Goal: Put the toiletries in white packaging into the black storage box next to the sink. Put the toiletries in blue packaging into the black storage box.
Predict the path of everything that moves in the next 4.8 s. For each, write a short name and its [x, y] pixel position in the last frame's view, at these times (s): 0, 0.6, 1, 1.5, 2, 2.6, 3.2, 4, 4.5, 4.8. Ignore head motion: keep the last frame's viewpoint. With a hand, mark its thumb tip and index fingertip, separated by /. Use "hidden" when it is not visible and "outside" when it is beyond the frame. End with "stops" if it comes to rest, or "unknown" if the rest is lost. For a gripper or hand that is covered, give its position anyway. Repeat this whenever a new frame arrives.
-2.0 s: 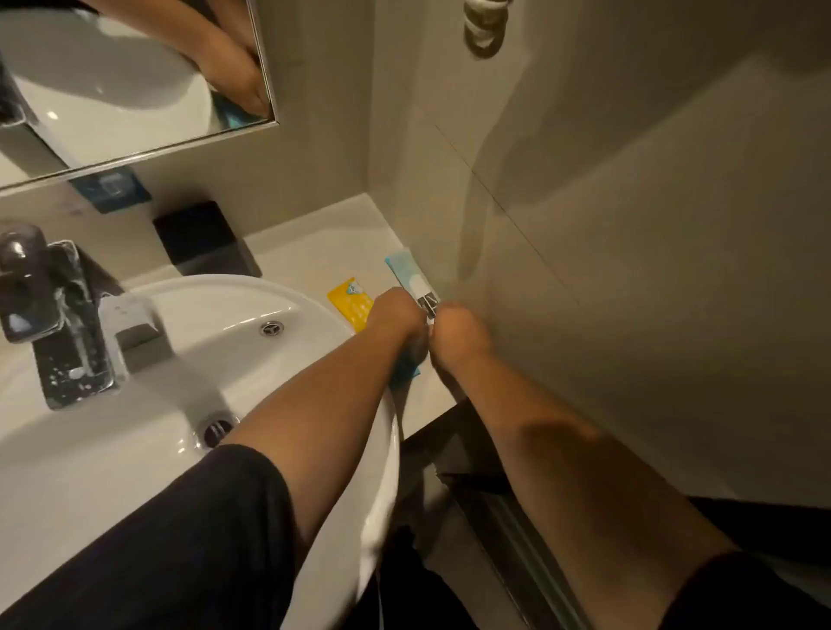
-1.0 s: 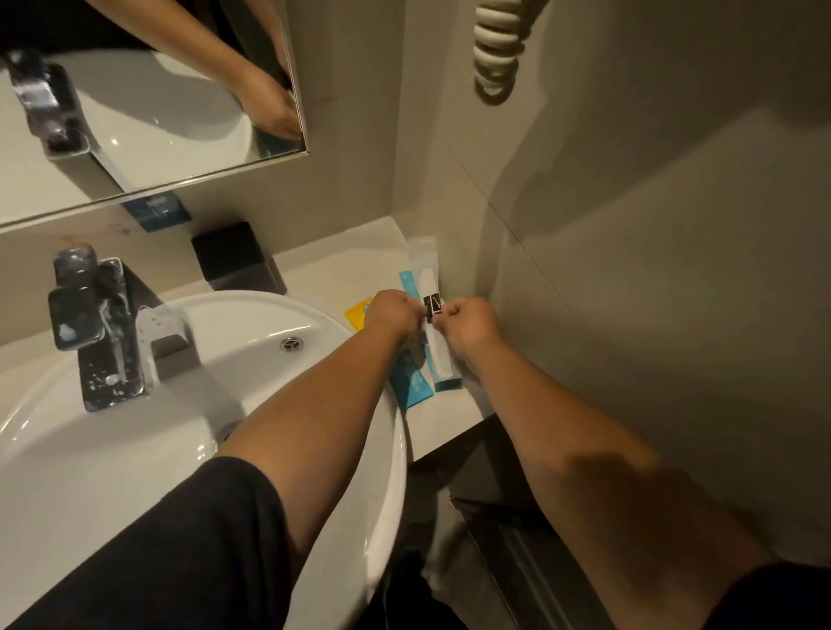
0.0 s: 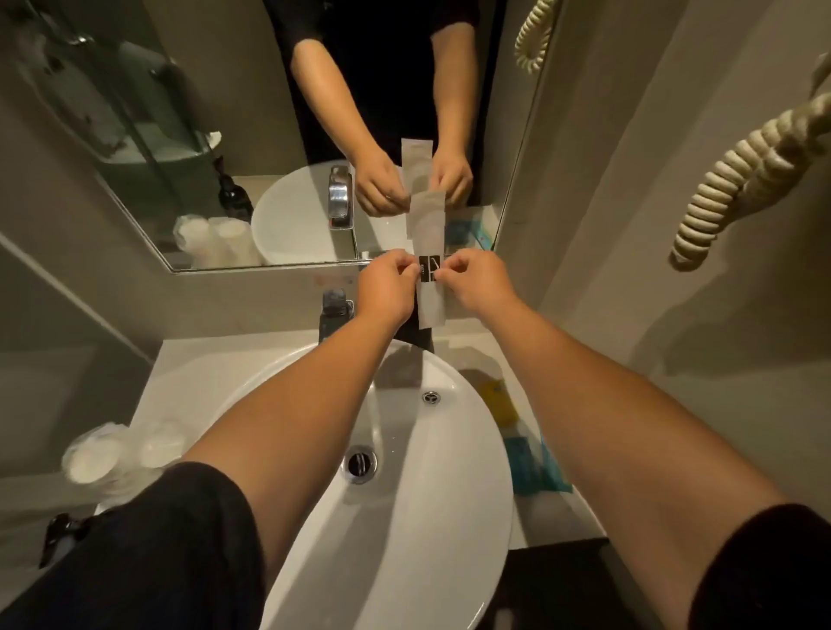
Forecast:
white toiletry packet with black label: [430, 262] [407, 283] [410, 300] stops
long blue packet with yellow dots: [551, 465] [551, 465] [551, 465] [551, 465] [551, 465] [551, 465] [551, 465] [557, 420] [567, 390] [547, 350]
left hand: [413, 265]/[420, 268] [389, 285]/[396, 289] [394, 302]/[400, 307] [394, 301]/[396, 308] [399, 298]/[389, 299] [476, 348]/[466, 336] [538, 412]/[533, 400] [541, 420]/[529, 413] [540, 387]/[541, 388] [524, 346]/[526, 350]
right hand: [435, 271]/[437, 276] [413, 291]/[412, 298] [417, 307]/[417, 315] [422, 303]/[419, 313] [428, 291]/[432, 295] [510, 350]/[514, 336] [565, 437]/[576, 433] [559, 433]/[561, 432] [558, 397]/[565, 411] [549, 364]/[557, 375]

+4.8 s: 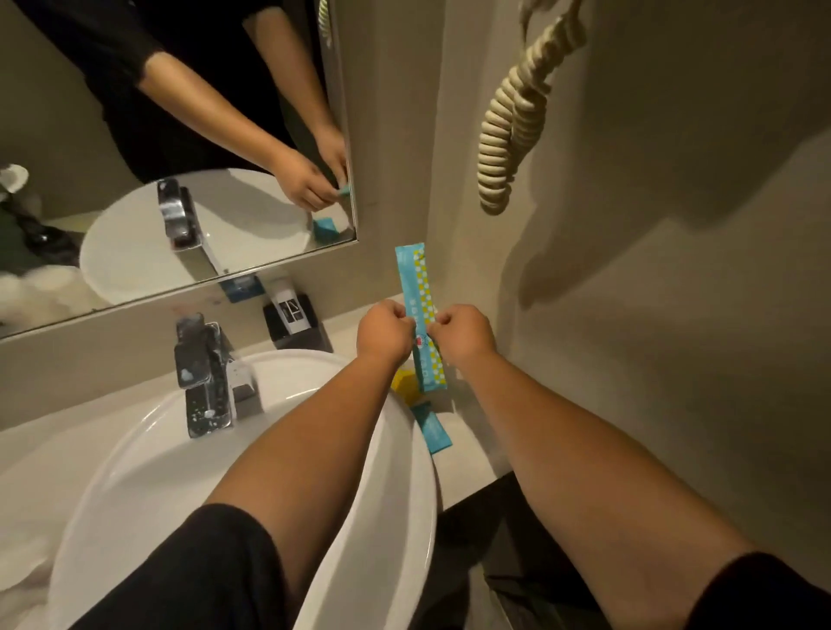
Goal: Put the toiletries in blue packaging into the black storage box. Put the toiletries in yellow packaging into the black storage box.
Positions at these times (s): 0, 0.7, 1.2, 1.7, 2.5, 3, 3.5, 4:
long blue packet with yellow dots: [421, 317] [292, 256] [273, 265] [291, 292] [288, 302] [289, 298] stops
left hand: [408, 320]/[411, 323] [279, 265]/[285, 264] [260, 278]/[268, 278] [281, 309]/[287, 313] [279, 316]/[284, 322] [284, 310]/[275, 311] [327, 360]/[320, 356] [341, 387]/[333, 357]
right hand: [434, 330]/[441, 338] [307, 272]/[313, 282] [287, 280]/[292, 288] [307, 313]/[317, 317] [305, 311]/[309, 320] [305, 305]/[312, 309] [376, 324]/[379, 317] [434, 408]/[445, 405]

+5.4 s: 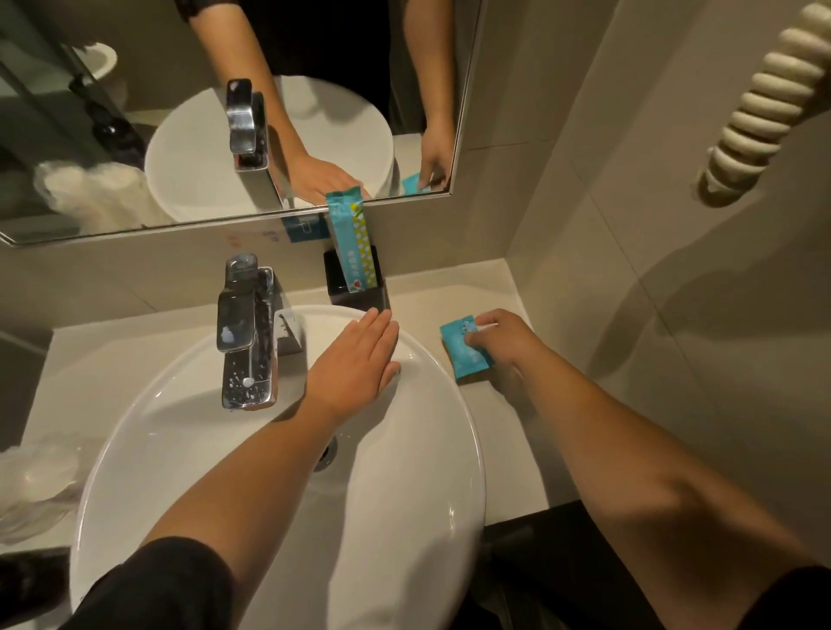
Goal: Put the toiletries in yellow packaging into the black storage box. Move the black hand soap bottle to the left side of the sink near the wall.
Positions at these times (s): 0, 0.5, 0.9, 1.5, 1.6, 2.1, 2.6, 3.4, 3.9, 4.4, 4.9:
small blue sachet: [465, 347] [376, 250] [362, 262] [352, 280] [353, 281] [354, 289] hidden hidden hidden hidden hidden
small yellow sachet: hidden [356, 250] [343, 257] [348, 268] [348, 268] [351, 284] stops
left hand: [395, 359]/[386, 324] [393, 360]/[385, 328] [395, 360]/[387, 326] [396, 359]/[389, 326] [396, 359]/[388, 326] [397, 356]/[388, 327] [396, 359]/[387, 328] [406, 410]/[394, 374] [340, 567]/[313, 533] outside outside
right hand: [464, 340]/[469, 326] [380, 246]/[376, 233] [367, 254]/[363, 241] [362, 280]/[362, 267] [362, 282]/[363, 269] [373, 277]/[375, 290] [388, 276]/[389, 272] [436, 412]/[449, 360] [395, 563]/[401, 490] outside outside

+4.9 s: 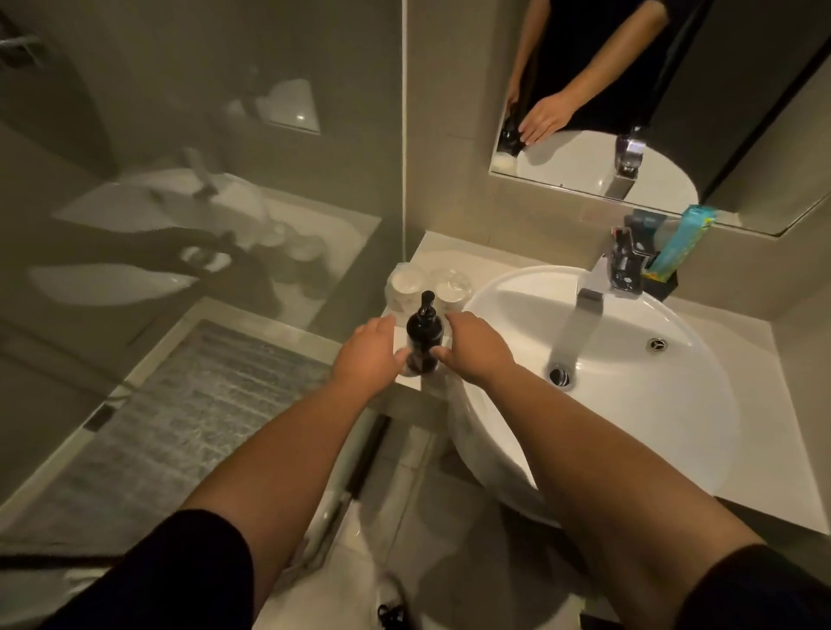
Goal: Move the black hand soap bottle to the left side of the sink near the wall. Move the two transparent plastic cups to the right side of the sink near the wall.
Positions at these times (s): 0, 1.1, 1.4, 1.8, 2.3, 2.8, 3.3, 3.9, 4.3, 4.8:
black pump soap bottle: [425, 334] [438, 258] [471, 212] [497, 206] [512, 222] [502, 229] stops
left hand: [407, 346]/[392, 313] [430, 269]/[429, 229] [464, 221]/[466, 182] [491, 211]/[494, 186] [504, 225]/[510, 206] [492, 233]/[500, 216] [493, 232]/[497, 213] [489, 223]/[484, 200] [470, 222]/[462, 204] [443, 284]/[428, 270]
right hand: [431, 352]/[440, 327] [445, 274]/[452, 241] [476, 227]/[486, 195] [502, 219]/[501, 195] [512, 230]/[516, 215] [500, 236]/[508, 225] [501, 236]/[512, 221] [501, 238]/[523, 223] [504, 239]/[516, 222] [466, 292]/[466, 267]

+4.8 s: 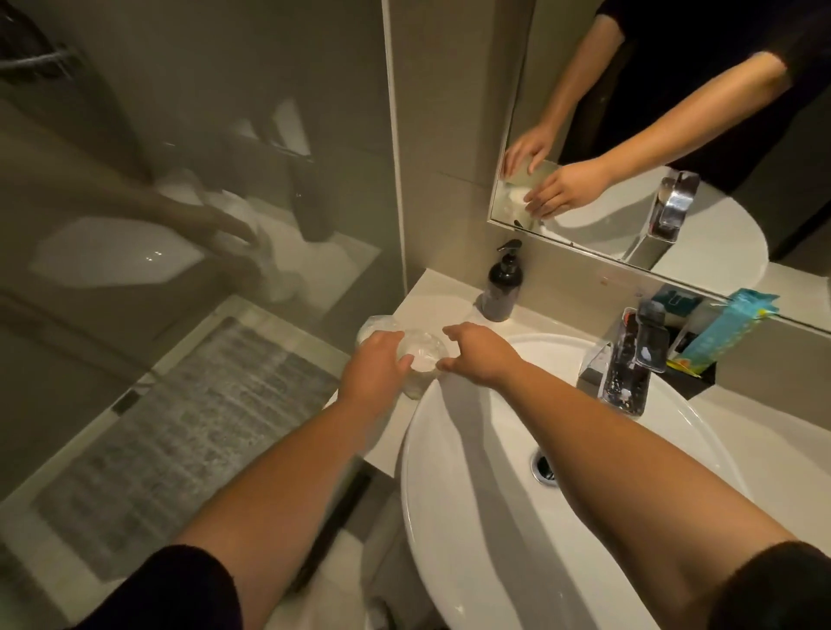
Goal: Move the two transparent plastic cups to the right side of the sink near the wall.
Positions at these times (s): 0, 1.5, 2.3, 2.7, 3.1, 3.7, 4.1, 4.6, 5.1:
plastic-wrapped clear cup: [423, 359] [461, 347] [730, 502] [811, 424] [792, 406] [760, 395] stops
left hand: [409, 353]/[399, 331] [446, 362]/[445, 346] [714, 516]/[715, 480] [817, 438]/[800, 415] [794, 415]/[775, 399] [740, 403]/[728, 392] [733, 404]/[724, 394] [776, 452]/[761, 426] [752, 538]/[747, 491]
right hand: [437, 365]/[446, 330] [458, 373]/[467, 326] [725, 534]/[761, 489] [810, 449]/outside [791, 427]/[808, 392] [756, 413]/[776, 388] [750, 413]/[777, 393] [821, 459]/outside [808, 562]/outside

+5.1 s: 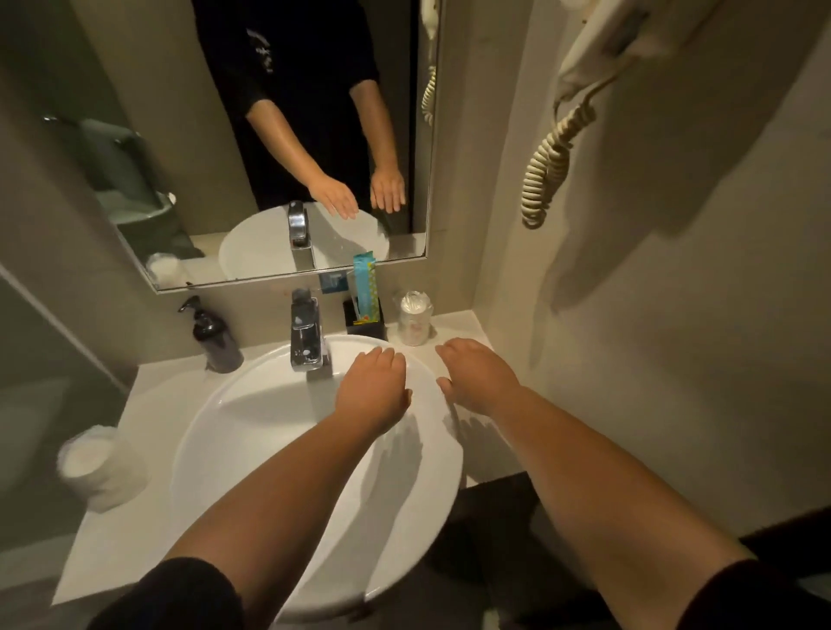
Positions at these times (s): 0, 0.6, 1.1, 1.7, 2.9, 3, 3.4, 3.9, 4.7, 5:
plastic-wrapped clear cup: [101, 468] [101, 468] [101, 468] [112, 459] [123, 405] [153, 401] [333, 394] [445, 352] [462, 316] [462, 313]
left hand: [411, 384]/[400, 362] [242, 527]/[210, 513] [30, 545]/outside [83, 480]/[53, 467] [105, 432]/[91, 407] [134, 428]/[124, 401] [329, 419]/[316, 391] [445, 365]/[434, 346] [454, 318]/[456, 314] [454, 314]/[457, 313]
right hand: [437, 376]/[439, 349] [290, 509]/[282, 464] [104, 514]/[109, 468] [92, 473]/[104, 442] [75, 432]/[109, 402] [116, 430]/[144, 400] [328, 424]/[332, 396] [456, 364]/[457, 349] [453, 320]/[461, 308] [463, 320]/[465, 303]

